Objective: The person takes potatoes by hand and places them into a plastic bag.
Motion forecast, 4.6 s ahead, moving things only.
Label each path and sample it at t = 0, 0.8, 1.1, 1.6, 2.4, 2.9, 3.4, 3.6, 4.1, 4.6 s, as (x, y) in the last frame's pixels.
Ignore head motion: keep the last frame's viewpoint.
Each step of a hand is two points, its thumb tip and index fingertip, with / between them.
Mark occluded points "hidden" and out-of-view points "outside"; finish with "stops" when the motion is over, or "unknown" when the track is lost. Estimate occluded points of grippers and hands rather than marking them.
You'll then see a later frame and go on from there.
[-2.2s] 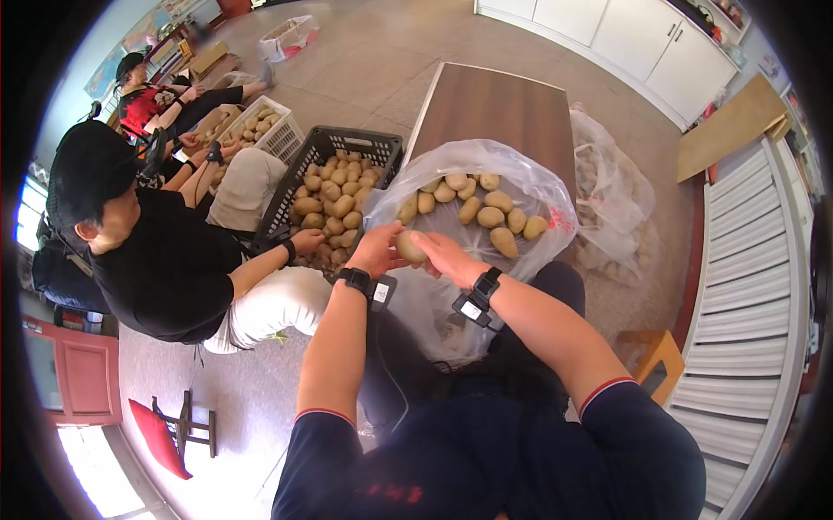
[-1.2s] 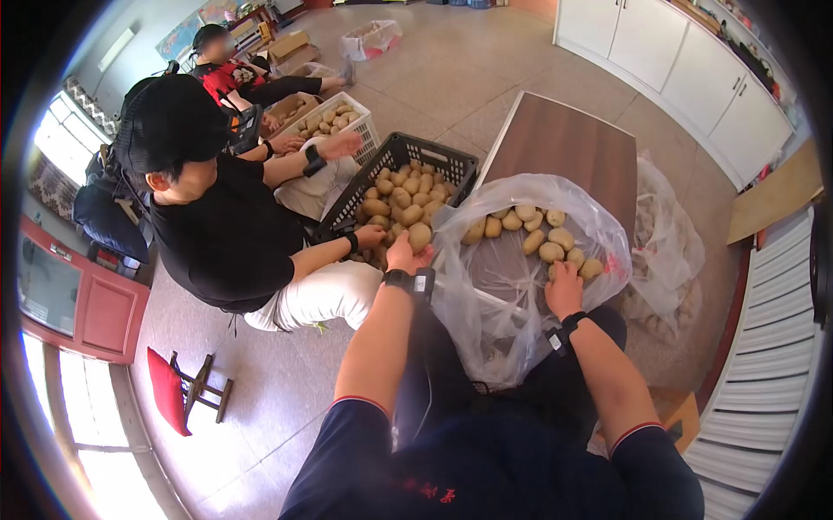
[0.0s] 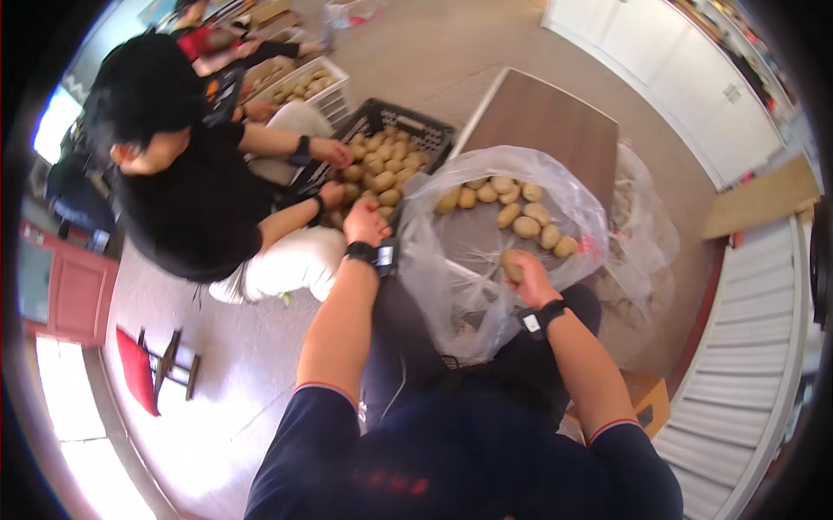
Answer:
large oblong potato: (512, 265) (443, 230) (443, 230) (407, 202) (375, 208) (368, 210) hidden hidden hidden hidden
oval potato: (526, 227) (526, 227) (526, 227) (526, 227) (524, 233) (520, 259) (512, 258) (505, 251) (456, 230) (427, 215)
left hand: (366, 194)/(372, 202) (439, 207)/(442, 216) (445, 206)/(452, 217) (393, 186)/(403, 189) (363, 197)/(369, 197) (362, 201)/(365, 202) (388, 196)/(392, 201) (402, 198)/(407, 202) (429, 200)/(434, 211) (430, 191)/(434, 203)
right hand: (516, 256)/(508, 248) (455, 224)/(450, 223) (457, 219)/(451, 224) (512, 242)/(519, 226) (521, 245)/(521, 226) (525, 262)/(524, 247) (509, 263)/(512, 248) (502, 254)/(505, 241) (457, 231)/(459, 215) (485, 224)/(492, 213)

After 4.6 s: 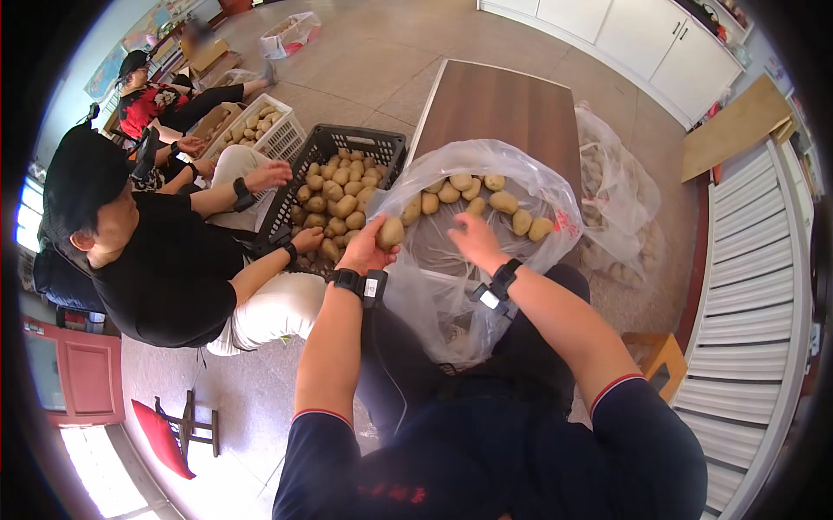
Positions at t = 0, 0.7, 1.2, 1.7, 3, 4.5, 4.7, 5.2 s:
oval potato: (391, 233) (344, 234) (334, 243) hidden hidden hidden hidden hidden
oval potato: (522, 222) (514, 224) (489, 252) (487, 258) (419, 241) (341, 239) (339, 239) (334, 242)
oblong potato: (540, 229) (540, 229) (540, 229) (540, 229) (540, 229) hidden hidden (488, 259)
left hand: (385, 210)/(394, 220) (329, 222)/(340, 225) (326, 228)/(332, 230) (324, 233)/(331, 236) (387, 218)/(397, 227) (330, 226)/(335, 225) (329, 227)/(332, 226) (323, 230)/(328, 225)
right hand: (450, 228)/(455, 215) (511, 227)/(518, 210) (491, 258)/(490, 237) (490, 266)/(485, 243) (422, 233)/(416, 236) (504, 256)/(499, 243) (501, 259)/(497, 245) (492, 260)/(490, 244)

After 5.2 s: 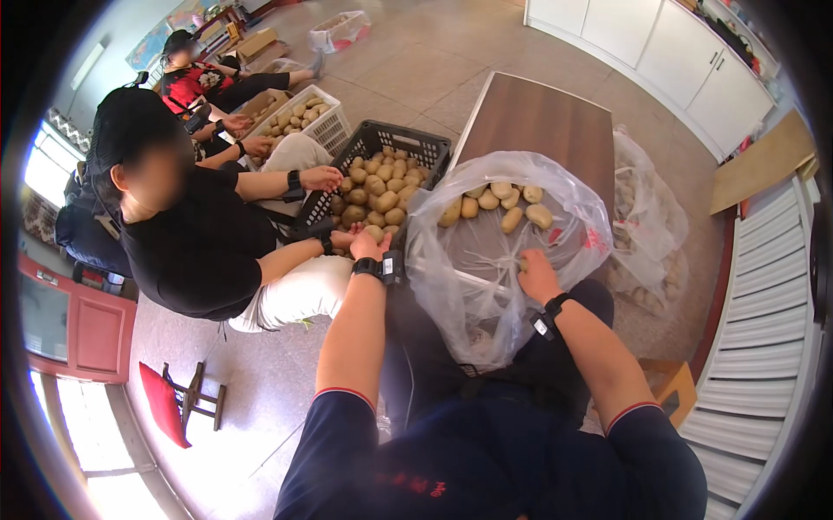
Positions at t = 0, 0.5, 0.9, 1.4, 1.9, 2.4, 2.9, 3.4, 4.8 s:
oblong potato: (523, 264) (526, 261) (527, 258) (466, 246) (449, 239) (399, 214) (384, 214) (370, 220) hidden
slender potato: (512, 220) (512, 220) (512, 220) (512, 220) (512, 220) (511, 220) (509, 225) hidden (517, 256)
left hand: (363, 221)/(369, 217) (361, 218)/(362, 208) (373, 214)/(372, 214) (440, 217)/(444, 222) (453, 224)/(456, 229) (399, 204)/(402, 205) (385, 209)/(384, 207) (376, 217)/(368, 216) (409, 211)/(412, 213)
right hand: (525, 268)/(523, 252) (521, 261)/(523, 250) (516, 259)/(519, 247) (465, 233)/(466, 232) (464, 223)/(464, 232) (509, 235)/(511, 213) (509, 233)/(507, 214) (514, 254)/(513, 235) (521, 260)/(524, 249)

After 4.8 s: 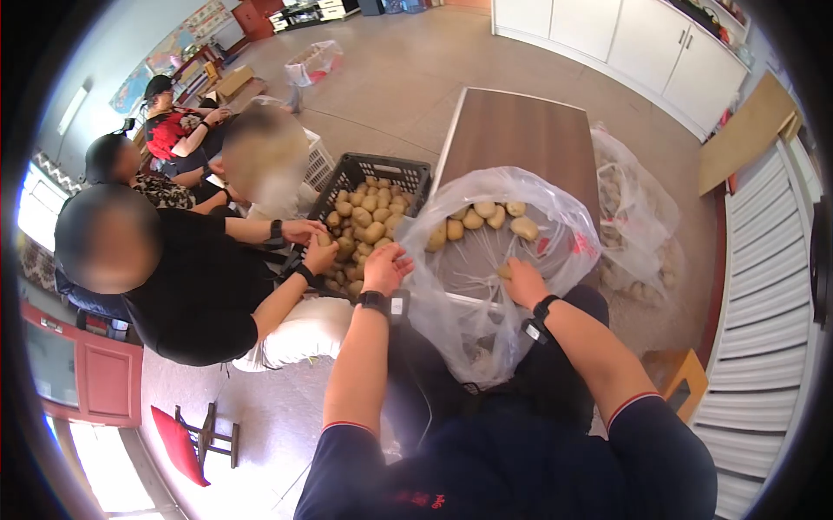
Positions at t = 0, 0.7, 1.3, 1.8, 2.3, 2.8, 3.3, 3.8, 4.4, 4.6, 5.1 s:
slender potato: (506, 270) (430, 262) (367, 253) hidden hidden hidden hidden hidden hidden hidden hidden
plump oval potato: (525, 227) (525, 227) (525, 227) (525, 227) (525, 227) (523, 257) (517, 272) (503, 268) (448, 266) (446, 266) (393, 240)
left hand: (394, 240)/(397, 242) (425, 243)/(433, 250) (361, 245)/(366, 243) (376, 242)/(379, 243) (414, 246)/(416, 248) (414, 241)/(414, 243) (413, 240)/(414, 243) (411, 243)/(413, 243) (434, 242)/(444, 250) (435, 242)/(445, 249) (374, 231)/(387, 230)
right hand: (510, 274)/(512, 263) (435, 256)/(441, 255) (496, 291)/(515, 284) (510, 300)/(512, 300) (513, 327)/(513, 325) (520, 263)/(524, 254) (520, 278)/(522, 262) (493, 280)/(493, 263) (446, 251)/(447, 266) (446, 243)/(447, 267) (481, 261)/(485, 252)

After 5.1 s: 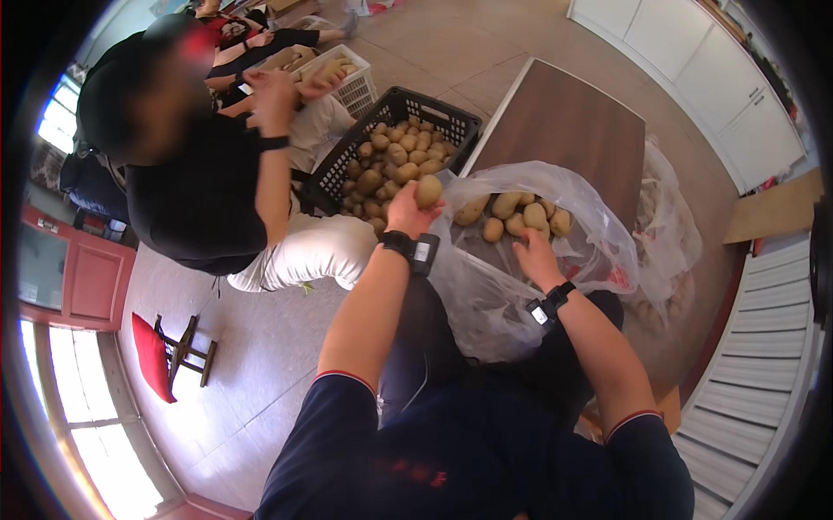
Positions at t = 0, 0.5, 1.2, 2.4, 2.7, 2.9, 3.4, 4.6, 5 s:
plump oval potato: (428, 191) (403, 193) hidden hidden hidden hidden hidden hidden hidden
pale oval potato: (535, 217) (538, 217) hidden (490, 254) (481, 232) (474, 222) (425, 194) hidden hidden
tan oval potato: (515, 225) (515, 225) (515, 225) (515, 225) (513, 227) (512, 228) (509, 231) hidden (513, 264)
left hand: (414, 177)/(427, 180) (386, 186)/(396, 185) (404, 183)/(409, 185) (457, 200)/(458, 206) (470, 205)/(473, 211) (469, 203)/(476, 209) (415, 179)/(426, 183) (398, 189)/(403, 188) (424, 189)/(430, 192)
right hand: (517, 240)/(522, 232) (533, 235)/(543, 207) (529, 251)/(525, 232) (491, 238)/(489, 253) (486, 216)/(480, 226) (484, 213)/(476, 220) (506, 244)/(501, 228) (519, 266)/(511, 251) (514, 265)/(513, 250)

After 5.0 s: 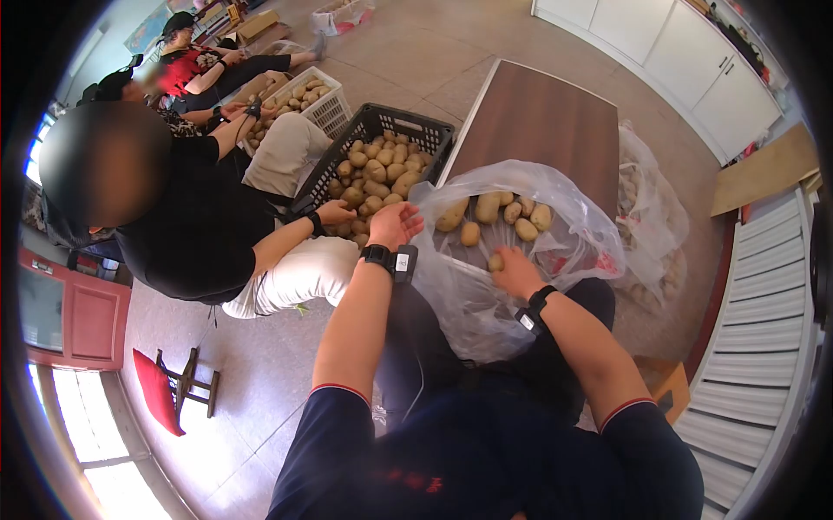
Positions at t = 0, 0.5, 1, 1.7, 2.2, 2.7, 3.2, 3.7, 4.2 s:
tan oval potato: (496, 261) (484, 250) (442, 221) (395, 207) (387, 212) (381, 211) hidden hidden hidden
small golden potato: (470, 233) (470, 233) hidden hidden hidden (496, 281) (493, 256) (454, 235) (438, 221)
left hand: (402, 199)/(408, 201) (429, 206)/(435, 211) (437, 201)/(447, 209) (385, 189)/(395, 197) (378, 197)/(385, 201) (372, 204)/(376, 205) (418, 199)/(424, 203) (448, 217)/(453, 219) (433, 197)/(441, 206)
right hand: (499, 264)/(497, 249) (488, 235)/(479, 247) (458, 219)/(456, 217) (481, 256)/(474, 245) (493, 271)/(486, 262) (500, 287)/(494, 270) (490, 254)/(486, 246) (463, 228)/(461, 228) (487, 240)/(491, 229)

